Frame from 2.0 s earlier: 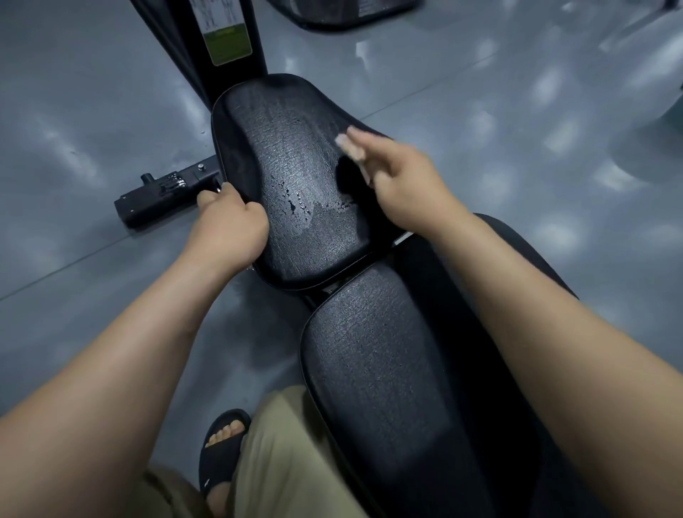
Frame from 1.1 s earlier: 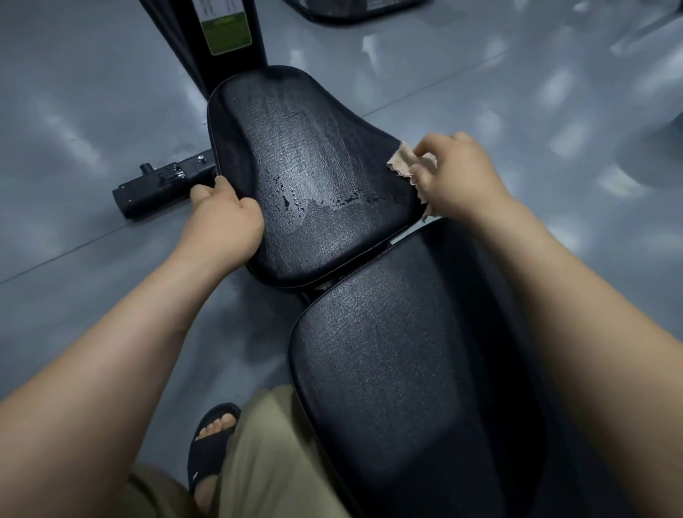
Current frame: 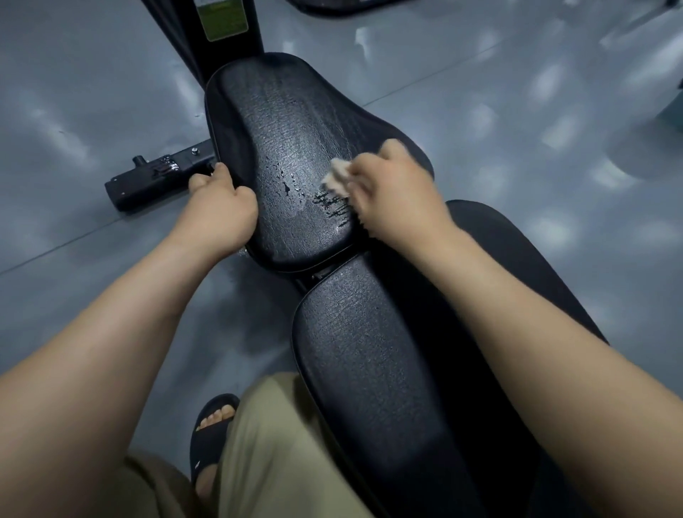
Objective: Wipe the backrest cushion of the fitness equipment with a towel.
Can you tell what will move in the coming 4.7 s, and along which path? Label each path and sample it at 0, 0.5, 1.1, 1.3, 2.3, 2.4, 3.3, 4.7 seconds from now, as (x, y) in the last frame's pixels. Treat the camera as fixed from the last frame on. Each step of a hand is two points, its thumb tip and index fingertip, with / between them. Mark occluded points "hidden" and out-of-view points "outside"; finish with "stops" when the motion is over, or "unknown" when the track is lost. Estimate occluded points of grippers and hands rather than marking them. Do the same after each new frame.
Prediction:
small beige towel: (338, 178) (303, 204) (285, 206) (350, 179) (261, 227) (282, 196) (245, 206) (213, 127)
left hand: (232, 191)/(223, 177) (232, 192)/(234, 196) (233, 194)/(229, 176) (233, 195)/(238, 180) (212, 213)/(220, 167) (211, 213)/(225, 174) (205, 210)/(231, 182) (187, 211)/(202, 195)
right hand: (348, 180)/(357, 175) (313, 209)/(321, 203) (296, 208)/(299, 196) (359, 174)/(360, 164) (262, 235)/(257, 235) (283, 194)/(278, 194) (264, 203)/(242, 210) (223, 123)/(213, 134)

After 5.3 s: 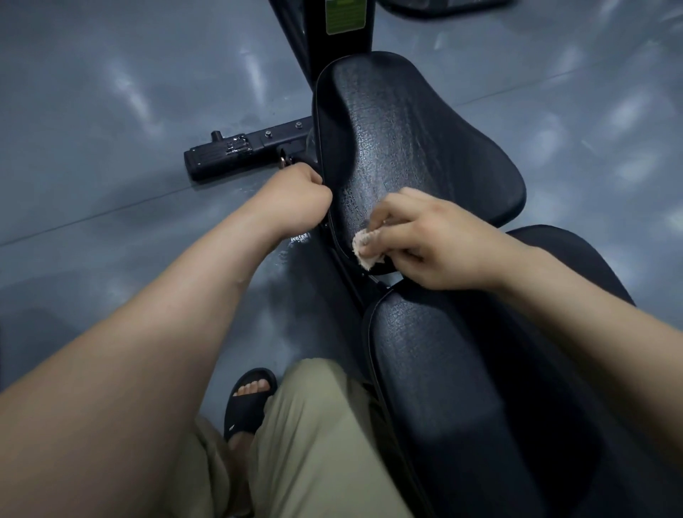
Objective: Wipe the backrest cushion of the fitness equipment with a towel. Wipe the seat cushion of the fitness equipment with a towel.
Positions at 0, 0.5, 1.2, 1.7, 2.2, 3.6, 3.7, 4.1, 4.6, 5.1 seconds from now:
small beige towel: (366, 248) (388, 240) (445, 188) (470, 186) (453, 194) (541, 218) (585, 213) (515, 244) (550, 235) (582, 243)
left hand: (316, 200)/(328, 194) (331, 189)/(327, 196) (370, 198)/(337, 158) (389, 198)/(373, 172) (455, 212)/(450, 192) (457, 201)/(450, 215) (452, 205)/(449, 215) (446, 232)/(446, 224) (440, 237)/(440, 213) (446, 253)/(439, 215)
right hand: (392, 244)/(368, 250) (417, 235)/(388, 244) (458, 194)/(440, 183) (483, 166)/(495, 170) (469, 191)/(483, 178) (563, 200)/(574, 208) (606, 198)/(620, 209) (529, 254)/(526, 247) (572, 247)/(552, 234) (604, 261)/(583, 244)

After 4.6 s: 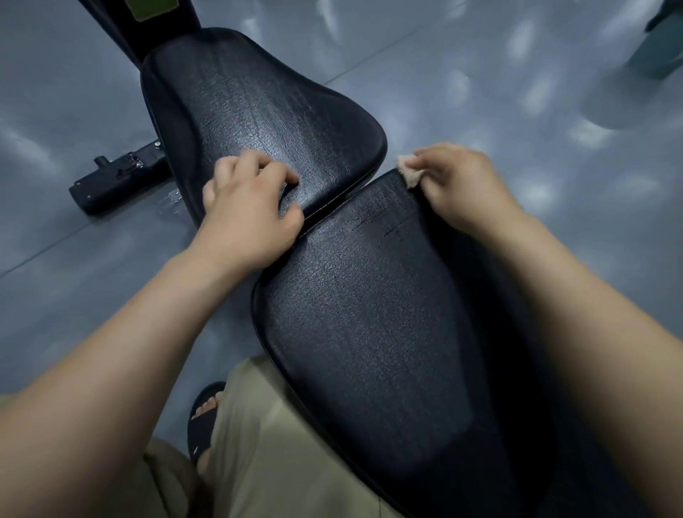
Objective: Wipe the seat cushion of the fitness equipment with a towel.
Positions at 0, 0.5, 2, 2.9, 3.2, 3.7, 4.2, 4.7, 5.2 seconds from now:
small beige towel: (409, 171) (439, 171) (346, 212) (266, 282) (284, 243) (276, 244) (296, 280) (357, 271) (356, 272)
left hand: (297, 202)/(295, 178) (312, 216)/(294, 180) (297, 220)/(296, 176) (253, 215)/(246, 183) (255, 200)/(238, 182) (243, 200)/(238, 183) (238, 296)/(239, 282) (275, 343)/(248, 297) (276, 339)/(246, 298)
right hand: (428, 176)/(412, 169) (459, 181)/(442, 171) (380, 236)/(355, 220) (299, 297)/(270, 296) (301, 252)/(284, 246) (296, 253)/(274, 245) (316, 315)/(292, 297) (357, 282)/(355, 288) (361, 287)/(350, 285)

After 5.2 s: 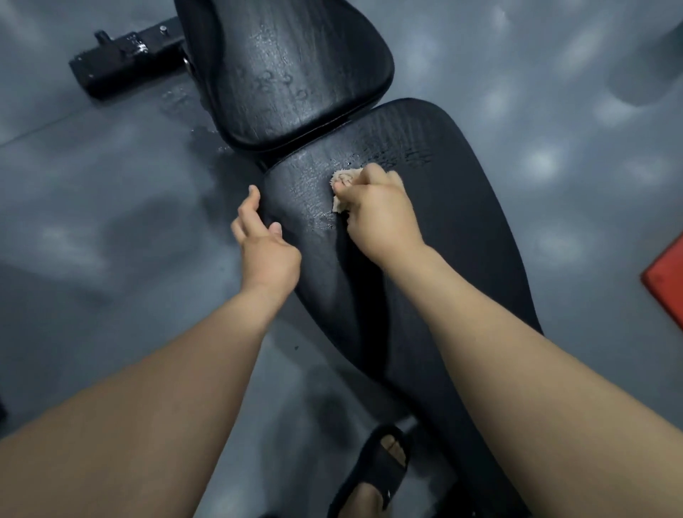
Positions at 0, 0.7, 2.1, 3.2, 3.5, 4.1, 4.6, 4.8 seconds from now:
small beige towel: (344, 186) (291, 196) (256, 225) (345, 158) (399, 137) (407, 124) (397, 126) (440, 138)
left hand: (272, 228)/(251, 191) (270, 224)/(251, 208) (263, 262)/(271, 254) (243, 185)/(242, 179) (235, 182)/(229, 181) (262, 165)/(247, 174) (313, 175)/(309, 161) (311, 175)/(308, 161)
right hand: (345, 198)/(337, 196) (308, 203)/(286, 200) (288, 241)/(258, 228) (353, 172)/(342, 169) (409, 168)/(390, 149) (419, 148)/(409, 145) (414, 151)/(388, 132) (448, 166)/(436, 149)

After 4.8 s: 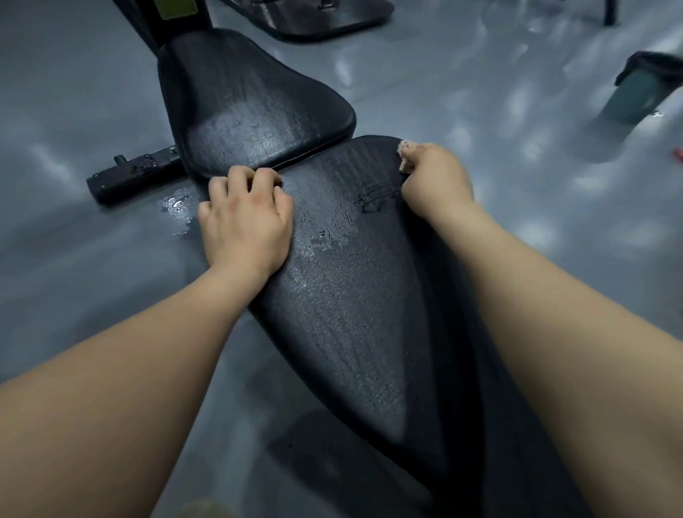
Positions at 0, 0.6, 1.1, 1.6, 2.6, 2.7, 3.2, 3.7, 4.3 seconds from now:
small beige towel: (407, 155) (441, 176) (384, 192) (342, 197) (367, 198) (365, 202) (402, 182) (392, 195) (363, 207)
right hand: (421, 179)/(406, 168) (454, 197)/(440, 189) (403, 216)/(377, 194) (366, 221)/(332, 199) (383, 233)/(357, 205) (387, 228)/(357, 212) (430, 171)/(414, 162) (390, 202)/(392, 188) (379, 231)/(359, 207)

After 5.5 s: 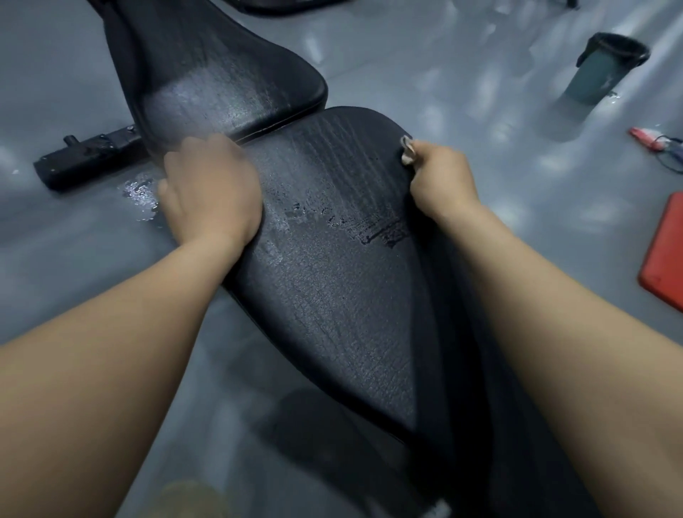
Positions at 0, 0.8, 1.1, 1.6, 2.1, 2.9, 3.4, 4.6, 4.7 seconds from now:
small beige towel: (409, 151) (343, 204) (331, 227) (275, 250) (249, 245) (254, 282) (242, 268) (268, 317) (288, 349)
left hand: (232, 164)/(231, 156) (232, 164)/(232, 159) (231, 165)/(232, 159) (226, 167)/(235, 153) (233, 165)/(233, 158) (201, 163)/(222, 156) (202, 163)/(222, 157) (195, 173)/(219, 152) (197, 171)/(218, 148)
right hand: (425, 169)/(408, 165) (368, 221)/(342, 219) (354, 239)/(328, 219) (308, 258)/(278, 234) (277, 244)/(250, 236) (286, 272)/(256, 276) (265, 260)/(243, 262) (285, 310)/(275, 315) (308, 341)/(296, 343)

